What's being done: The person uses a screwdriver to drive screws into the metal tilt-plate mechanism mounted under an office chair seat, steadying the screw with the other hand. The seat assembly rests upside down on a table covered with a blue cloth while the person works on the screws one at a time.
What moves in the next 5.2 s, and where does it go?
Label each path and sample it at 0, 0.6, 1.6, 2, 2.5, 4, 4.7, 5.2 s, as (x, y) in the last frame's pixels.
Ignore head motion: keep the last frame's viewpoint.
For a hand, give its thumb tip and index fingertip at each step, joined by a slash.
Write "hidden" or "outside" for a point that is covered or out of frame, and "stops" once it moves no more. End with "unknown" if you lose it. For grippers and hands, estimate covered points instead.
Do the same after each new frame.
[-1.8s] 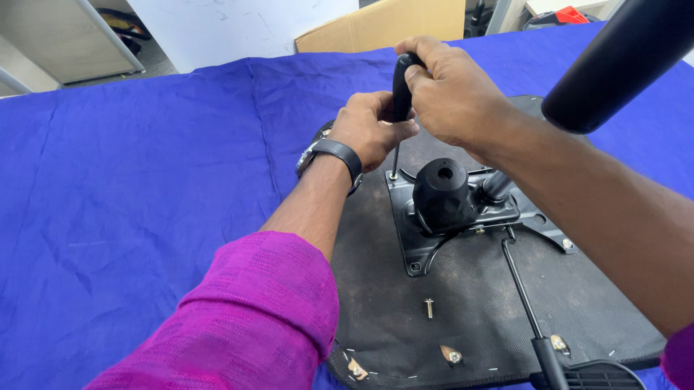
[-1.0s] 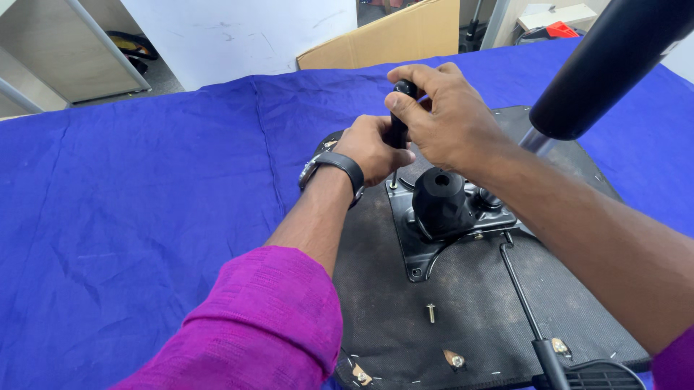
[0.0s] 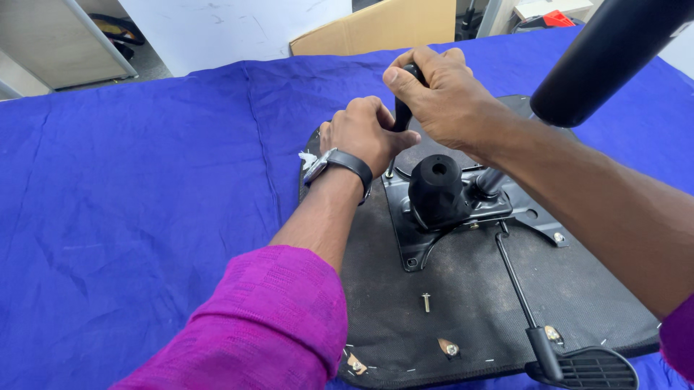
left hand: (417, 140)/(388, 128) (413, 135)/(396, 115) (425, 139)/(415, 126) (414, 143)/(406, 125) (415, 152)/(402, 127) (420, 147)/(389, 129) (407, 141)/(388, 127) (410, 159)/(383, 135)
right hand: (387, 74)/(391, 80) (395, 83)/(396, 70) (417, 90)/(415, 65) (396, 93)/(396, 72) (389, 104)/(390, 65) (390, 87)/(390, 83) (408, 87)/(395, 82) (403, 74)/(389, 81)

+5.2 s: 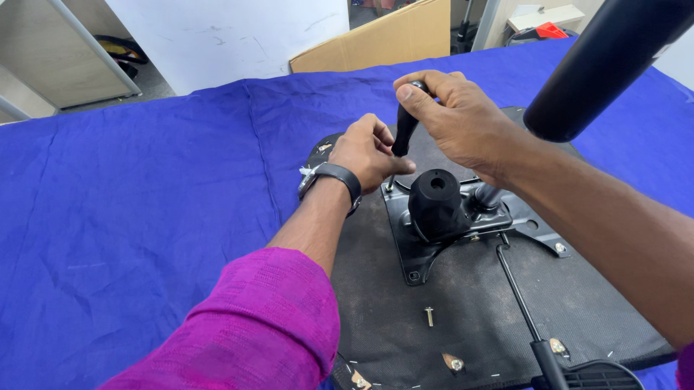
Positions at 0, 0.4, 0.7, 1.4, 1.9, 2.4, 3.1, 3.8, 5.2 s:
black-handled screwdriver: (403, 134) (412, 128) (408, 132) (414, 133) (414, 147) (414, 133) (413, 132) (416, 142) (412, 134)
left hand: (411, 169)/(384, 146) (393, 195)/(393, 181) (394, 193)/(390, 185) (391, 194)/(386, 179) (399, 192)/(388, 187) (401, 192)/(384, 181) (394, 190)/(394, 184) (398, 191)/(396, 184) (397, 194)/(383, 179)
right hand: (401, 88)/(388, 95) (429, 99)/(408, 67) (409, 108)/(412, 86) (428, 107)/(420, 88) (401, 134)/(434, 124) (421, 105)/(436, 97) (430, 120)/(412, 99) (413, 121)/(424, 109) (407, 101)/(449, 117)

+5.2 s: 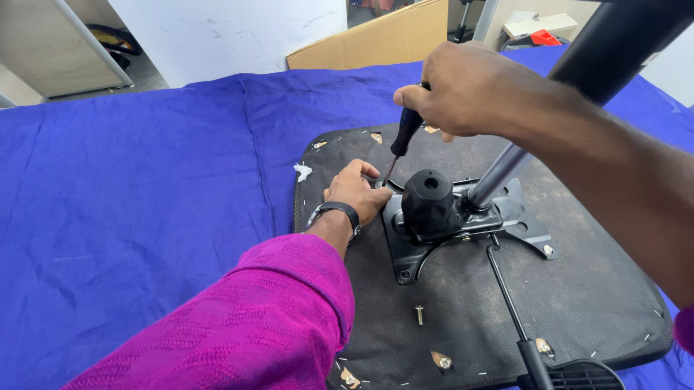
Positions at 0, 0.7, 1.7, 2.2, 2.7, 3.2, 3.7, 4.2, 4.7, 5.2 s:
right hand: (401, 100)/(442, 117) (450, 107)/(431, 78) (404, 115)/(424, 98) (410, 118)/(423, 108) (391, 107)/(433, 124) (402, 114)/(448, 141) (402, 113)/(446, 140) (403, 96)/(436, 142) (413, 141)/(409, 116) (395, 111)/(437, 131)

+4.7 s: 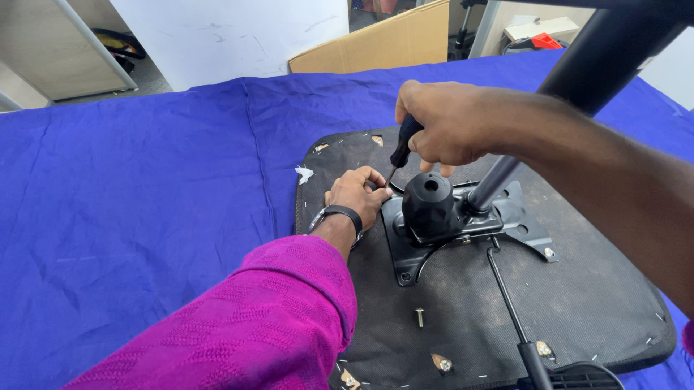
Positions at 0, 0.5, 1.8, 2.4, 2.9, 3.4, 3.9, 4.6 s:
right hand: (415, 146)/(411, 121) (398, 116)/(440, 136) (407, 122)/(444, 139) (425, 135)/(447, 154) (406, 152)/(409, 129) (408, 144)/(436, 149) (395, 139)/(428, 153) (382, 114)/(422, 150)

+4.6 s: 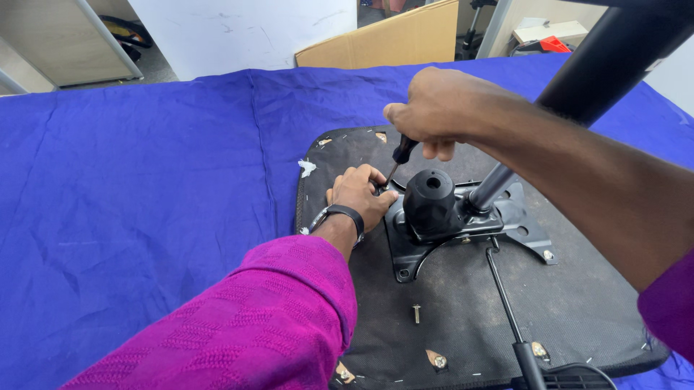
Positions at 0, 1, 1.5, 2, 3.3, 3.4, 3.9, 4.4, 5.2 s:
right hand: (387, 110)/(427, 147) (416, 131)/(454, 140) (405, 126)/(453, 154) (417, 141)/(421, 114) (391, 121)/(416, 111) (398, 140)/(413, 114) (403, 130)/(432, 131) (396, 128)/(424, 149) (415, 117)/(423, 132)

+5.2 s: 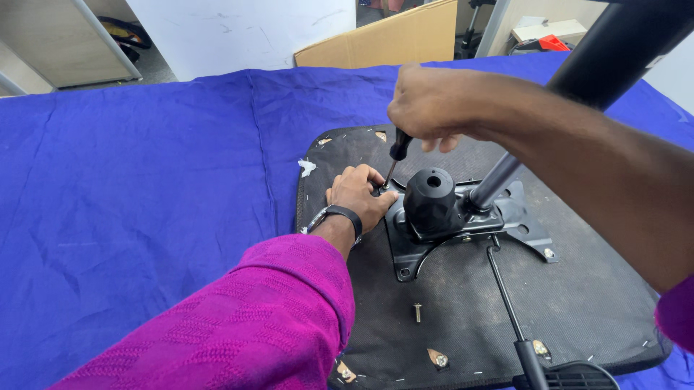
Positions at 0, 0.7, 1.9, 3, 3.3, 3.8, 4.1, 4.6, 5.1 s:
left hand: (398, 197)/(381, 185) (398, 197)/(379, 185) (398, 198)/(379, 186) (398, 199)/(379, 184) (397, 201)/(382, 187) (395, 201)/(380, 183) (393, 201)/(382, 181) (392, 206)/(380, 182) (400, 155)/(395, 138)
right hand: (415, 115)/(423, 130) (388, 116)/(427, 133) (430, 126)/(404, 96) (404, 98)/(436, 131) (407, 108)/(447, 142) (385, 126)/(405, 105) (382, 114)/(435, 134) (407, 121)/(401, 89) (388, 120)/(383, 98)

